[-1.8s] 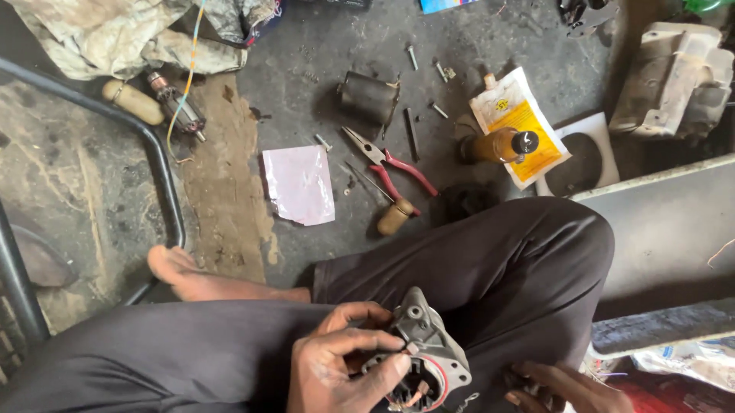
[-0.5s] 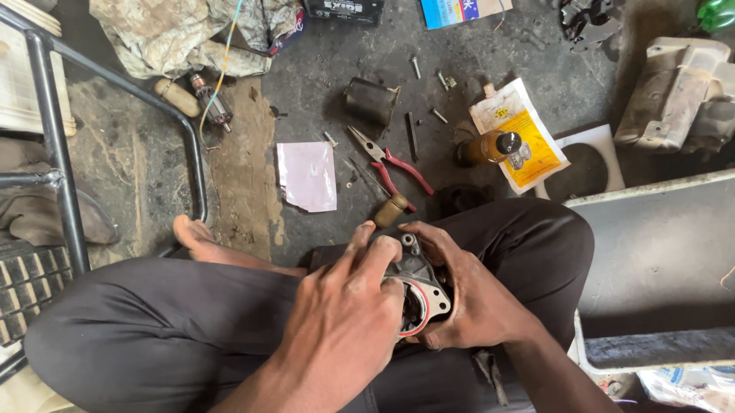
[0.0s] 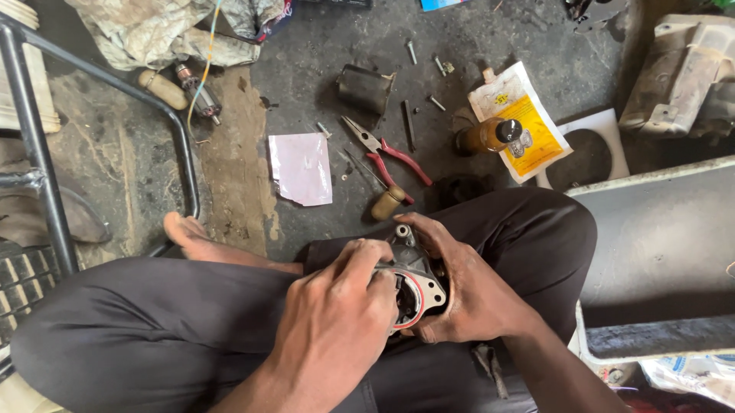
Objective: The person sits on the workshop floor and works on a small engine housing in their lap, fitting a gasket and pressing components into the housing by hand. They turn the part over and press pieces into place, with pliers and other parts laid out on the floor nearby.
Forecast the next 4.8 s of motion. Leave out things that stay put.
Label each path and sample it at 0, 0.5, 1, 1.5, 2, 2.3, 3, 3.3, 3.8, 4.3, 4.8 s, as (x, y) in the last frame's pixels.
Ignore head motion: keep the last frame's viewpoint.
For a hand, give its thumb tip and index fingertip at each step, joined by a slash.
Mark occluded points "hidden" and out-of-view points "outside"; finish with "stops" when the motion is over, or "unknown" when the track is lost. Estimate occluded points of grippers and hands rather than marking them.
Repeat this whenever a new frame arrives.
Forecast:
grey metal starter motor housing with red gasket: (409, 282) (408, 283) (410, 281) (410, 281) (410, 279) (428, 275) (395, 272) (383, 262) (381, 258) (372, 255) (377, 263)
left hand: (385, 295)/(379, 285) (390, 309)/(387, 285) (383, 309)/(388, 284) (390, 302)/(388, 280) (386, 301)/(382, 285) (421, 309)/(401, 249) (391, 305)/(395, 221) (373, 310)/(377, 221) (371, 311)/(371, 220) (367, 306)/(367, 215) (364, 318)/(371, 222)
right hand: (414, 335)/(398, 218) (420, 338)/(399, 220) (419, 337)/(398, 217) (420, 336)/(401, 216) (421, 336)/(403, 217) (427, 333)/(436, 202) (417, 316)/(436, 218) (400, 291)/(410, 258) (399, 282)/(393, 268) (386, 278)/(395, 265) (382, 283)/(403, 266)

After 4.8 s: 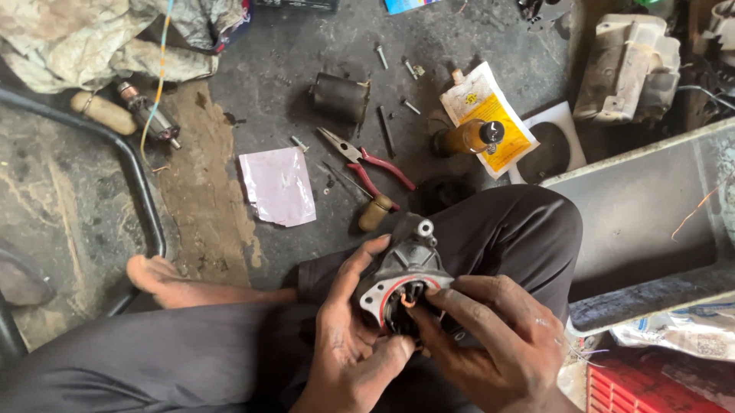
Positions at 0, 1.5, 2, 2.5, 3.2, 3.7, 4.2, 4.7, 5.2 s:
grey metal starter motor housing with red gasket: (404, 282) (419, 285) (436, 297) (442, 289) (428, 292) stops
small flat metal file: (510, 363) (510, 363) (510, 363) (506, 376) (444, 285) (435, 274) (438, 287) (443, 296) (445, 298)
left hand: (400, 341)/(385, 239) (416, 336)/(414, 250) (427, 316)/(419, 250) (424, 300)/(433, 261) (422, 305)/(426, 283) (416, 298)/(421, 278) (423, 295)/(421, 280) (430, 292)/(425, 282) (436, 302)/(430, 284)
right hand: (414, 301)/(439, 283) (445, 319)/(447, 298) (485, 295)/(489, 267) (491, 386)/(504, 356) (449, 298)/(452, 276) (435, 283)/(439, 260) (441, 291)/(447, 270) (449, 295)/(449, 267) (448, 295)/(449, 272)

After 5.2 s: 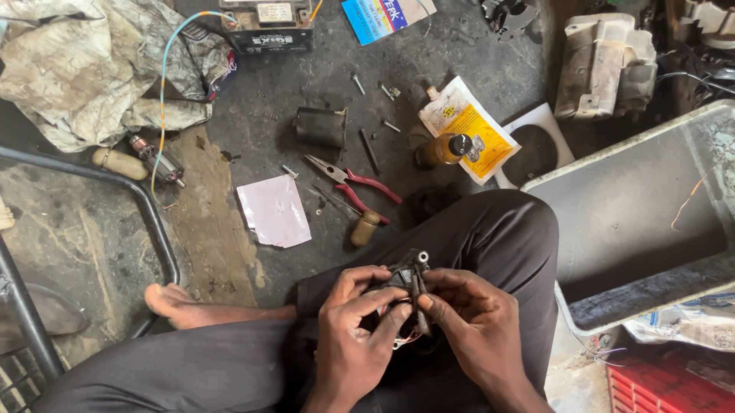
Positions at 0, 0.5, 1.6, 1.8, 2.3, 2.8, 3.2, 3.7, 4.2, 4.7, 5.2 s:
small flat metal file: (420, 303) (418, 308) (412, 300) (414, 294) (436, 301) (412, 304) (409, 294) (419, 310) (413, 307) (415, 312) (422, 324)
left hand: (408, 307)/(403, 291) (407, 311)/(403, 304) (401, 299)/(398, 290) (403, 298)/(401, 290) (399, 297)/(398, 286) (397, 307)/(392, 294) (397, 305)/(395, 296) (402, 312)/(402, 299) (403, 316)/(404, 300) (404, 317)/(403, 301) (404, 321)/(407, 306)
right hand: (424, 300)/(426, 278) (420, 308)/(421, 286) (417, 299)/(416, 286) (422, 291)/(421, 281) (443, 295)/(440, 285) (419, 309)/(417, 307) (413, 300)/(417, 296) (427, 310)/(425, 313) (420, 308)/(418, 310) (421, 315)/(418, 315) (425, 321)/(422, 316)

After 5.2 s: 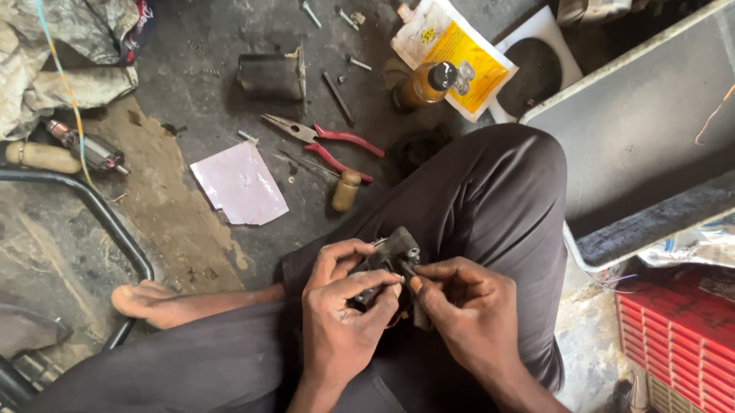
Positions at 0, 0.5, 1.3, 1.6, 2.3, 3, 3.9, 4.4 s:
small flat metal file: (416, 288) (410, 285) (410, 280) (411, 294) (431, 308) (412, 292) (411, 282) (413, 286)
right hand: (419, 283)/(416, 278) (413, 275)/(412, 275) (417, 271)/(420, 272) (419, 271)/(418, 273) (434, 288)/(434, 287) (416, 288)/(417, 285) (416, 279)/(416, 280) (421, 275)/(421, 282)

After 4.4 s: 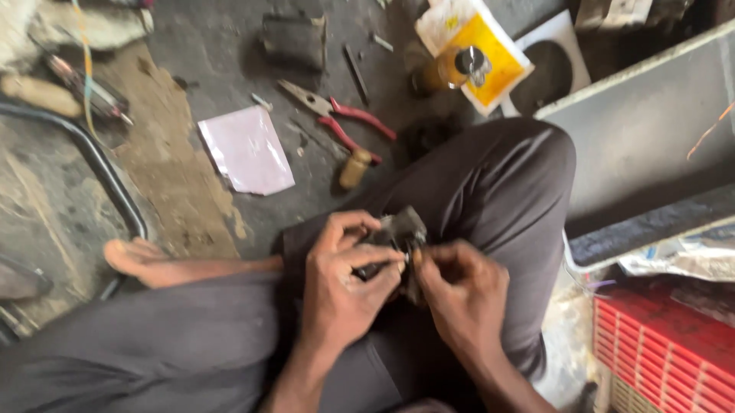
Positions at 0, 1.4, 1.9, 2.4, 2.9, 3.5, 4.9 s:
small flat metal file: (413, 266) (411, 268) (413, 259) (415, 280) (423, 279) (414, 281) (412, 277)

